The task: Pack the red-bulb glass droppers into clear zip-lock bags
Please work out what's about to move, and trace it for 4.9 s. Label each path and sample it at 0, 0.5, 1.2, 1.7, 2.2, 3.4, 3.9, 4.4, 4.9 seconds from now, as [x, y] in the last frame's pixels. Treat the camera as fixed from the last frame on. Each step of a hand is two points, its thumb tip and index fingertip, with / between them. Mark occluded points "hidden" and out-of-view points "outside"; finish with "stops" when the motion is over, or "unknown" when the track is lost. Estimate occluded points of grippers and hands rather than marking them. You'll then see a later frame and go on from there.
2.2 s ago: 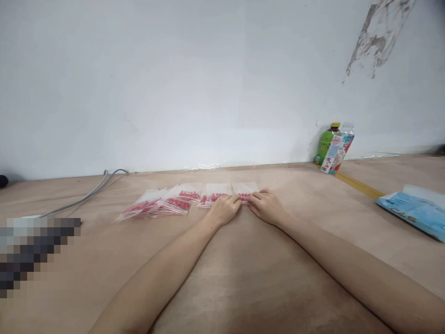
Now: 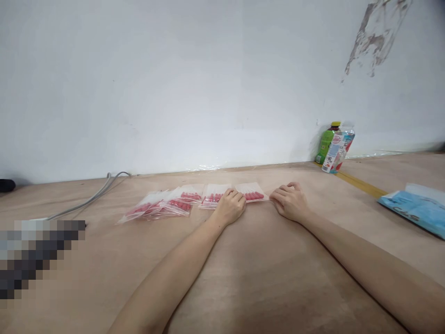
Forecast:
zip-lock bag of red droppers: [216, 194] [216, 193] [219, 194] [255, 189] [274, 191] hidden hidden hidden hidden
zip-lock bag of red droppers: [191, 194] [191, 194] [191, 194] [190, 193] [222, 195] [226, 196] [228, 196] stops
left hand: [246, 200]/[244, 204] [238, 209]/[240, 196] [216, 208]/[221, 199] [207, 205]/[200, 196] [229, 215]/[231, 199] [223, 211]/[225, 207] [234, 208]/[239, 209] [231, 206]/[233, 207] [235, 206]/[238, 206]
right hand: [272, 198]/[270, 200] [275, 203]/[276, 203] [226, 201]/[223, 201] [272, 197]/[264, 196] [284, 200]/[280, 198] [243, 202]/[242, 205] [239, 205]/[240, 207] [244, 203]/[243, 205] [240, 204]/[240, 205]

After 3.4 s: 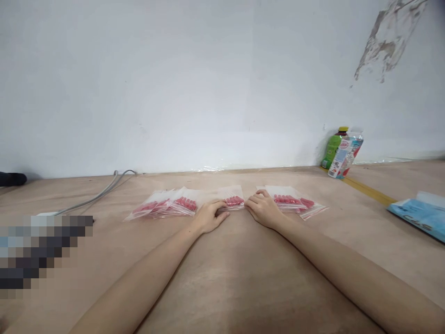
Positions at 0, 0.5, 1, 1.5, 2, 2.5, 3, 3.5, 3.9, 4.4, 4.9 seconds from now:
zip-lock bag of red droppers: [231, 198] [233, 197] [235, 199] [234, 198] [237, 200] [235, 200] [242, 195] [285, 196] hidden hidden hidden
zip-lock bag of red droppers: [186, 201] [186, 201] [186, 201] [186, 201] [186, 201] [186, 201] [186, 201] [191, 202] [227, 204] stops
left hand: [228, 213]/[230, 209] [239, 210]/[244, 211] [236, 207]/[238, 208] [241, 207]/[243, 208] [233, 207]/[231, 208] [223, 208]/[223, 211] [217, 212]/[216, 198] [210, 215]/[204, 207] [237, 222]/[235, 204] [228, 220]/[232, 208] [235, 219]/[239, 212]
right hand: [248, 204]/[247, 207] [244, 207]/[245, 209] [249, 205]/[248, 207] [246, 206]/[245, 207] [248, 206]/[249, 209] [249, 205]/[250, 208] [260, 201]/[248, 196] [316, 209]/[311, 204] [260, 220]/[258, 212] [246, 214]/[242, 215] [245, 211]/[246, 214]

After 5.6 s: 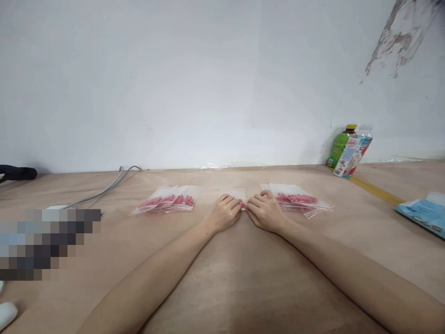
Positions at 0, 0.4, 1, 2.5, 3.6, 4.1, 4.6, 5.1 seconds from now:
zip-lock bag of red droppers: [234, 199] [235, 200] [237, 199] [282, 195] stops
zip-lock bag of red droppers: [184, 199] [184, 199] [184, 199] [233, 200] [233, 198] [234, 198] [233, 198] [232, 202]
left hand: [240, 208]/[239, 211] [224, 208]/[222, 211] [228, 214]/[227, 205] [230, 216]/[232, 204] [239, 210]/[242, 211] [236, 207]/[235, 210] [220, 207]/[217, 211] [219, 217]/[218, 203]

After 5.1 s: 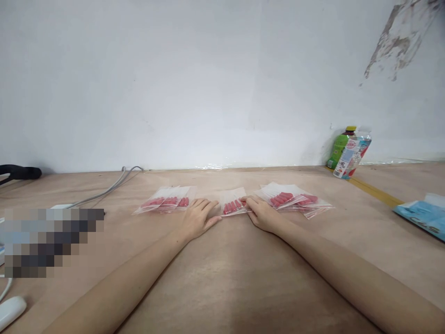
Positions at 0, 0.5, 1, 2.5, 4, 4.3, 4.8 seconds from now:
zip-lock bag of red droppers: [233, 202] [266, 199] [269, 200] hidden hidden hidden hidden
zip-lock bag of red droppers: [170, 199] [169, 197] [166, 198] [235, 203] [233, 200] [232, 201] [241, 199]
left hand: [220, 217]/[219, 203] [195, 209]/[191, 199] [174, 207]/[175, 199] [227, 215]/[227, 218] [223, 209]/[220, 212] [222, 211]/[220, 213] [202, 212]/[203, 205]
right hand: [251, 208]/[241, 206] [283, 203]/[277, 204] [271, 212]/[277, 204] [251, 210]/[250, 213] [249, 206]/[250, 209] [247, 208]/[248, 208] [258, 203]/[249, 203]

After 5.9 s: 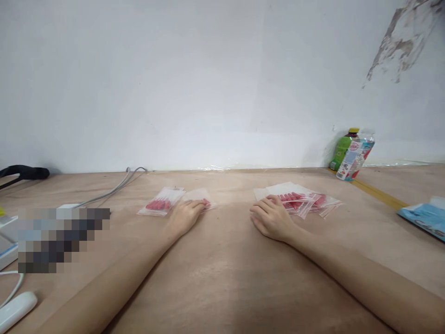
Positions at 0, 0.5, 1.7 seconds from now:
zip-lock bag of red droppers: [197, 200] [233, 203] [235, 201]
left hand: [203, 209]/[207, 208] [235, 218]/[238, 206] [244, 212]/[245, 212]

